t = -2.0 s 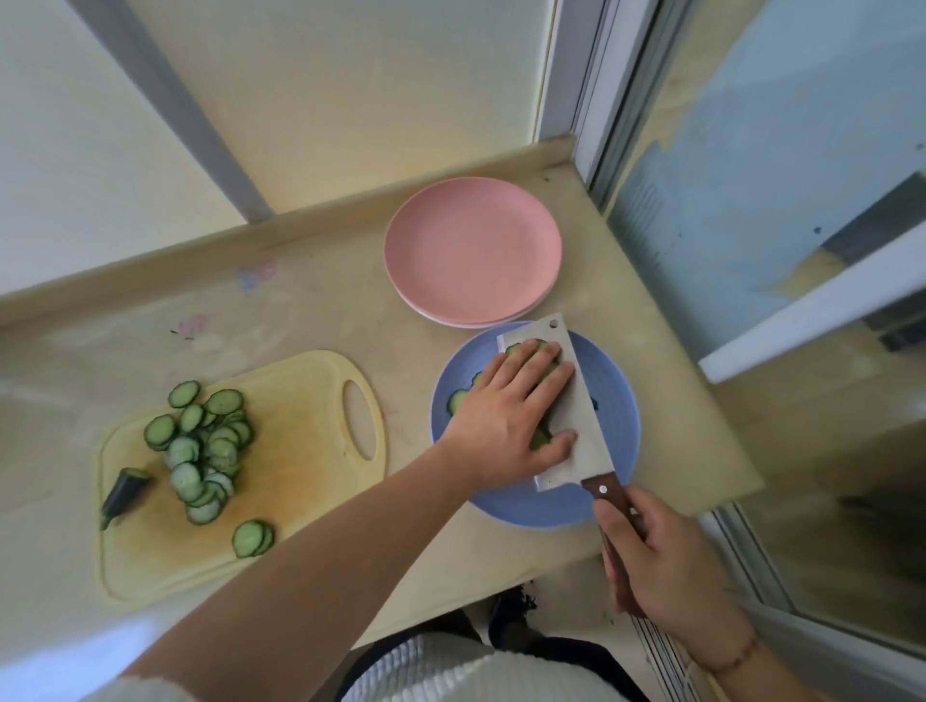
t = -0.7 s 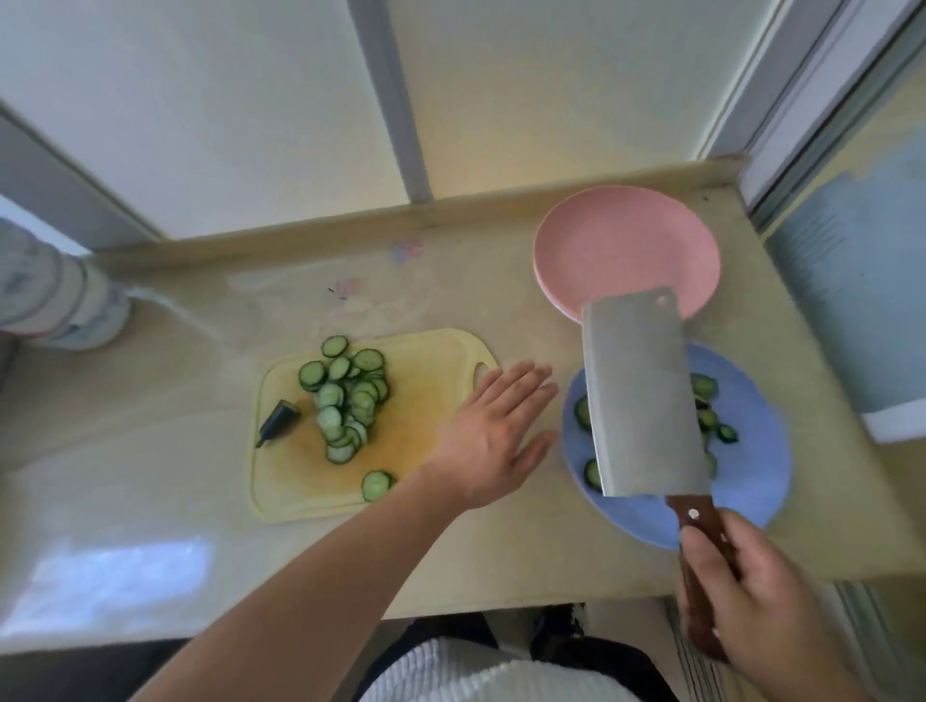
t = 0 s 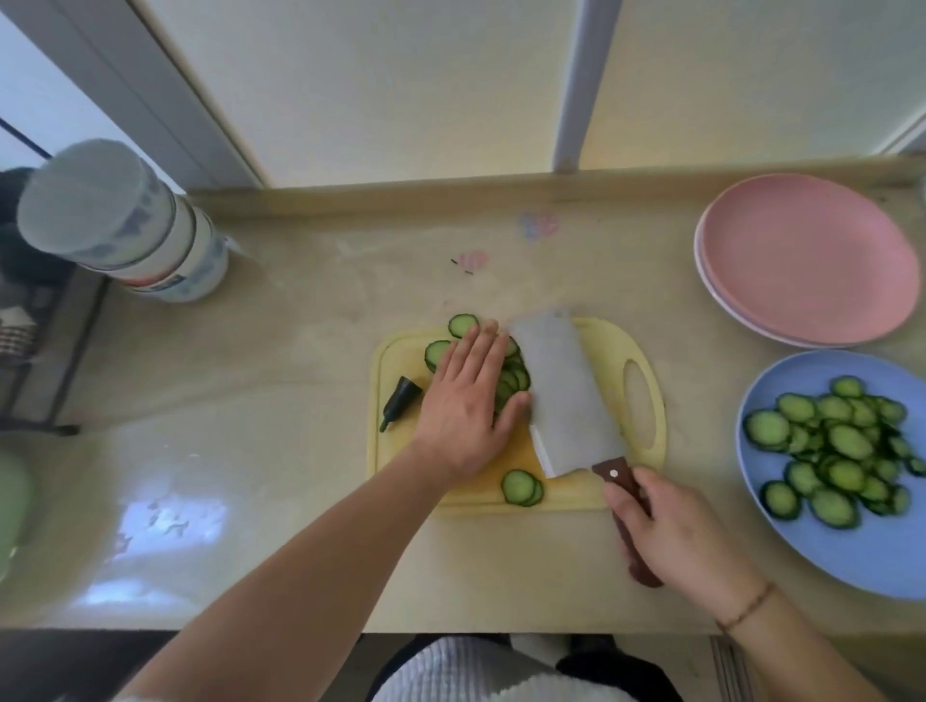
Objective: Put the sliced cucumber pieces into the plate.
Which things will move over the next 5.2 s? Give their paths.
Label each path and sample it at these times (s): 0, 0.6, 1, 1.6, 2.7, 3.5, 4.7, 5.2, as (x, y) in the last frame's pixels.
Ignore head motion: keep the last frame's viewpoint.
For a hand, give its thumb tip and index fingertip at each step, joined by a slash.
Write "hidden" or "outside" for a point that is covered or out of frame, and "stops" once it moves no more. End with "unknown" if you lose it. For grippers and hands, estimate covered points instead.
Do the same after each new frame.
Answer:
cleaver with wooden handle: (576, 420) (577, 420) (613, 435) outside outside (631, 438) (608, 425) (598, 435)
bunch of cucumber slices: (499, 376) (526, 364) (563, 371) (913, 429) (850, 455) stops
bunch of cucumber slices: (449, 352) (449, 352) (449, 352) (449, 352) (449, 352) (493, 397) (510, 423) (513, 432)
left hand: (523, 387)/(499, 331) (549, 379)/(530, 323) (585, 388)/(563, 330) (899, 452)/(876, 379) (754, 489)/(764, 450) (523, 390)/(497, 327) (529, 423)/(507, 385) (547, 450)/(505, 375)
right hand: (604, 481)/(621, 510) (603, 484)/(619, 515) (651, 498)/(658, 522) outside (809, 559)/(786, 531) (653, 526)/(648, 544) (626, 505)/(629, 526) (638, 514)/(632, 523)

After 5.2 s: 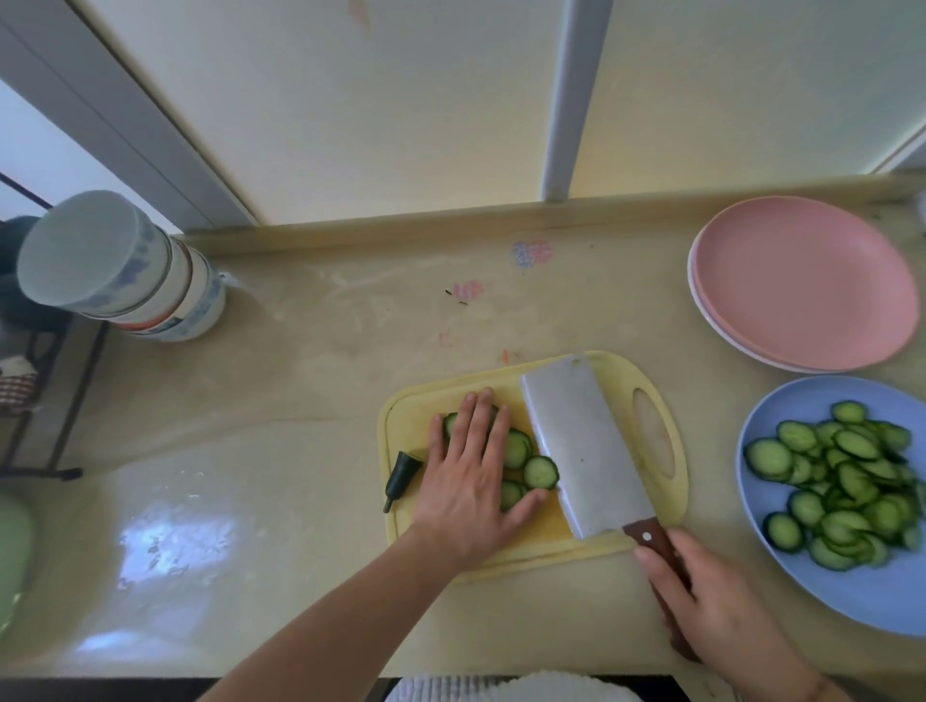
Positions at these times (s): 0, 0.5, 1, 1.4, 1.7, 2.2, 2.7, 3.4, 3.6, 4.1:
cleaver with wooden handle: (596, 470) (548, 512) (616, 509) (915, 593) outside outside outside outside outside outside
bunch of cucumber slices: (512, 463) (522, 461) (585, 448) (861, 479) (908, 515) (908, 522) (884, 496) (845, 494) stops
left hand: (545, 485)/(502, 407) (552, 484)/(521, 408) (589, 463)/(552, 381) (909, 570)/outside outside outside outside (837, 501)/(847, 481) (818, 584)/(820, 539) (838, 581)/(798, 561)
right hand: (639, 554)/(633, 563) (565, 560)/(560, 553) (655, 573)/(661, 592) outside outside outside outside outside outside outside

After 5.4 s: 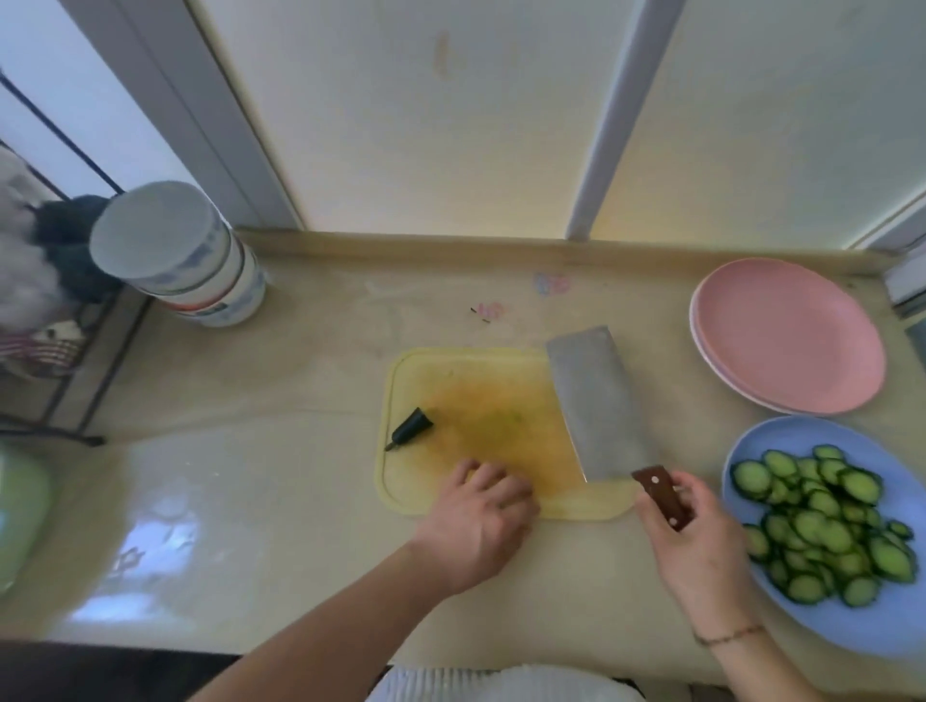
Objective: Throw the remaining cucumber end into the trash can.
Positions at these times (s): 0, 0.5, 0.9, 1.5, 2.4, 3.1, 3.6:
cleaver with wooden handle: (608, 424) (599, 415) (604, 432) (494, 434) (518, 472) (573, 422) (570, 430)
dark green cucumber end: (411, 427) (397, 409) (412, 415) (413, 417) (467, 436) (409, 501) (473, 533)
left hand: (525, 523)/(529, 511) (400, 416)/(396, 390) (412, 428)/(416, 395) (413, 424)/(413, 391) (475, 438)/(471, 420) (426, 494)/(401, 480) (466, 547)/(470, 506)
right hand: (637, 497)/(659, 477) (626, 486)/(645, 469) (625, 506)/(646, 491) (523, 502)/(542, 462) (549, 535)/(561, 496) (613, 485)/(626, 463) (563, 509)/(567, 464)

